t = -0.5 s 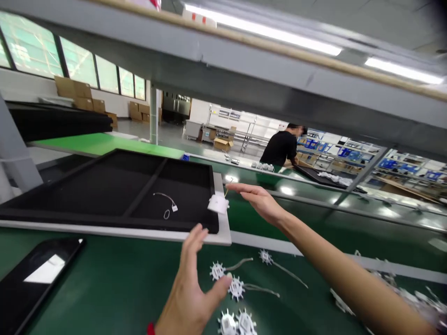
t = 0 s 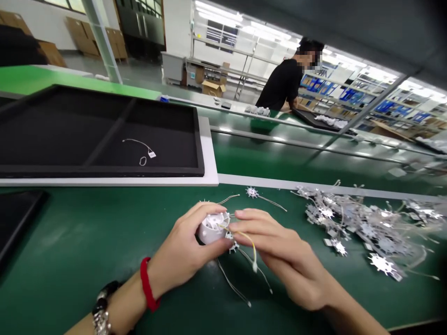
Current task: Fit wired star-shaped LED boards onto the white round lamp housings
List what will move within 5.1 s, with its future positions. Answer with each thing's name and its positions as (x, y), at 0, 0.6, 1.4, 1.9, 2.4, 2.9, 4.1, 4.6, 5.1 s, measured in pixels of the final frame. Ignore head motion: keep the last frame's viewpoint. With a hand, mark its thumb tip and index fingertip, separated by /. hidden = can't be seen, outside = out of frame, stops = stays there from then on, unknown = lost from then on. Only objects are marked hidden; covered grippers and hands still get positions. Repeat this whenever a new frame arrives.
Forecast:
white round lamp housing: (213, 228) (212, 221) (210, 221) (204, 217) (215, 220) (215, 221) (220, 226) stops
wired star-shaped LED board: (251, 193) (251, 193) (251, 193) (245, 195) (225, 223) stops
left hand: (229, 237)/(227, 214) (223, 225)/(223, 210) (227, 226)/(218, 210) (216, 221)/(212, 206) (230, 233)/(218, 194) (229, 232)/(219, 194) (234, 232)/(232, 208) (233, 231)/(227, 206) (235, 233)/(232, 204)
right hand: (259, 247)/(230, 239) (247, 267)/(221, 256) (255, 200)/(250, 187) (241, 203)/(248, 185) (220, 234)/(229, 215) (219, 232)/(227, 213) (224, 230)/(232, 220) (227, 234)/(231, 218) (223, 235)/(232, 223)

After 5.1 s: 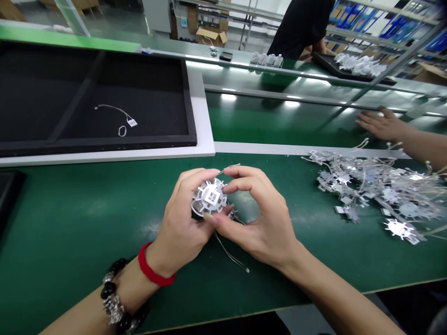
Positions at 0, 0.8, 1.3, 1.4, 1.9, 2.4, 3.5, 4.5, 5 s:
white round lamp housing: (208, 199) (198, 188) (199, 187) (200, 187) (202, 192) (199, 191) (209, 187) (251, 160) (251, 161)
wired star-shaped LED board: (211, 196) (198, 183) (200, 182) (201, 181) (202, 184) (200, 187) (211, 185) (253, 156) (253, 156)
left hand: (228, 207)/(221, 174) (221, 196)/(207, 171) (223, 194)/(208, 170) (223, 195)/(209, 170) (198, 171)/(208, 170) (201, 175)/(203, 171) (205, 180)/(211, 160) (199, 177)/(199, 171) (201, 182)/(203, 181)
right hand: (212, 210)/(223, 196) (218, 209)/(224, 204) (226, 205)/(228, 217) (225, 206)/(228, 218) (222, 209)/(223, 222) (219, 213)/(219, 223) (223, 199)/(219, 209) (264, 168)/(265, 169) (218, 199)/(218, 177)

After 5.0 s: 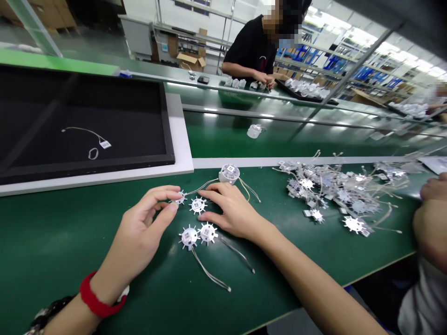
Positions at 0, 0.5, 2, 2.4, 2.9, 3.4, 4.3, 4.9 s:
wired star-shaped LED board: (198, 205) (217, 176) (245, 169) stops
white round lamp housing: (254, 131) (254, 131) (206, 128) (138, 175) (190, 212) (201, 217) (187, 212) (185, 213)
left hand: (176, 202)/(179, 200) (173, 200)/(179, 201) (175, 209)/(187, 210) (173, 201)/(169, 167) (195, 220)/(201, 191) (198, 213)/(209, 197) (189, 199)/(198, 196) (190, 202)/(195, 197)
right hand: (198, 216)/(198, 194) (219, 182)/(220, 166) (205, 130)/(207, 119) (168, 187)/(158, 149) (207, 227)/(207, 208) (215, 207)/(208, 216) (197, 229)/(199, 201) (193, 227)/(196, 202)

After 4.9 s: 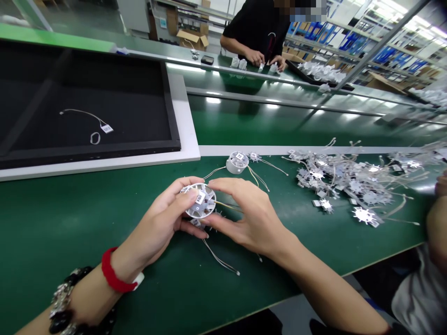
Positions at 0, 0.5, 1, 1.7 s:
white round lamp housing: (199, 200) (202, 200) (229, 178) (228, 174)
left hand: (201, 189)/(204, 184) (206, 192)/(204, 184) (199, 187)/(197, 173) (191, 183)/(196, 183)
right hand: (204, 214)/(206, 190) (205, 217)/(203, 190) (223, 187)/(223, 169) (223, 183)/(222, 160)

